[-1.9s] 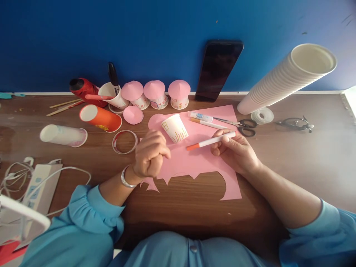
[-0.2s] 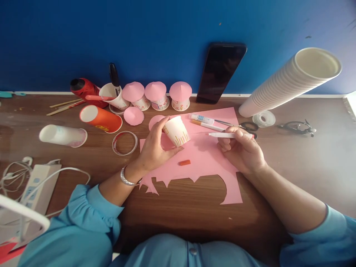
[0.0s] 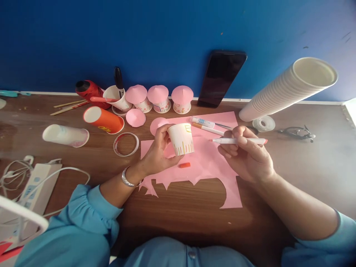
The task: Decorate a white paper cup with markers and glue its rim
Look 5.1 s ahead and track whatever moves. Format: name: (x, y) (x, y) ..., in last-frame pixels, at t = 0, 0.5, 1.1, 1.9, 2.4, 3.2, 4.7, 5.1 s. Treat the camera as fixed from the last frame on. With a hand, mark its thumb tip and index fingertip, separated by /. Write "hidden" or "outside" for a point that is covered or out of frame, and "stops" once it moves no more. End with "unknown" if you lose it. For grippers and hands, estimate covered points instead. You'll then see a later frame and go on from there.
small white paper cup with drawings: (181, 139) (184, 142) (185, 144) stops
white marker with red end: (240, 141) (224, 139) (222, 147) (221, 152) stops
left hand: (185, 156)/(176, 127) (184, 157)/(182, 131) (183, 157)/(184, 132) (188, 161)/(184, 133) (188, 160)/(184, 134) stops
right hand: (237, 136)/(238, 139) (213, 133)/(211, 138) (200, 147)/(203, 150) (199, 150)/(201, 152) (200, 151)/(201, 153) (200, 149)/(202, 151) (198, 151)/(200, 152) (198, 151)/(199, 152)

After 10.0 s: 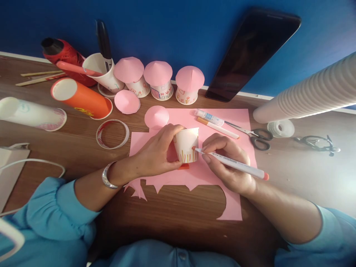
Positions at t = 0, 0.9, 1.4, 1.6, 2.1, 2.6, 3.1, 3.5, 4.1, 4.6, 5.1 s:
white marker with red end: (232, 163) (230, 163) (232, 164) (233, 163) (239, 158) (232, 162) (230, 160) (233, 159) (240, 157) (239, 144) (212, 152)
left hand: (186, 162)/(188, 132) (185, 162)/(188, 132) (184, 161)/(188, 132) (184, 161)/(188, 132) (183, 161)/(187, 132) (183, 161)/(187, 132) (185, 161)/(187, 133) (184, 160)/(187, 132) (184, 162)/(187, 132) (184, 158)/(180, 124) (187, 164)/(178, 123)
right hand: (204, 154)/(206, 157) (201, 155)/(202, 157) (203, 155)/(205, 158) (204, 155)/(206, 158) (209, 149)/(212, 153) (203, 155)/(205, 157) (201, 152)/(203, 155) (204, 150)/(207, 154) (209, 149)/(212, 151) (215, 136)/(219, 136) (190, 169)/(201, 125)

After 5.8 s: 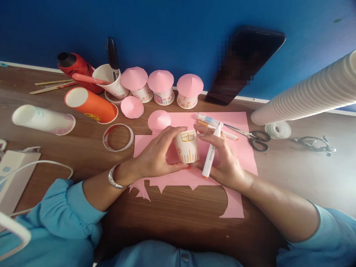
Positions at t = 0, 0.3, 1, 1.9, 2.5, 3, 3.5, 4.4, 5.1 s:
white marker with red end: (212, 150) (244, 167) (228, 168) (227, 167) (226, 167) (226, 167) (226, 166) (227, 168) (231, 167)
left hand: (190, 165)/(190, 128) (188, 165)/(191, 131) (186, 162)/(193, 125) (185, 160)/(194, 127) stops
right hand: (192, 163)/(197, 139) (216, 165)/(207, 152) (205, 163)/(209, 163) (203, 162)/(205, 162) (203, 162)/(205, 161) (203, 162)/(205, 161) (204, 161)/(206, 160) stops

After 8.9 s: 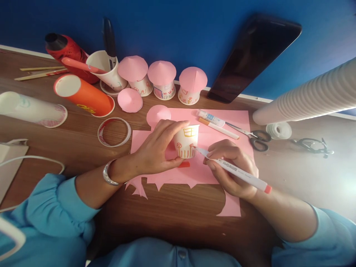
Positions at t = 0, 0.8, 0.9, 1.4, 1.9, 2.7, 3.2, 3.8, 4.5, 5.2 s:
white marker with red end: (234, 169) (227, 169) (227, 168) (227, 167) (226, 166) (228, 168) (236, 160) (233, 161) (230, 163) (228, 161)
right hand: (207, 160)/(208, 161) (204, 161)/(203, 160) (203, 161)/(203, 160) (204, 160)/(203, 159) (203, 159)/(203, 159) (204, 160)/(205, 161) (210, 156)/(212, 155) (207, 156)/(210, 155) (206, 158)/(207, 159) (205, 157)/(206, 156)

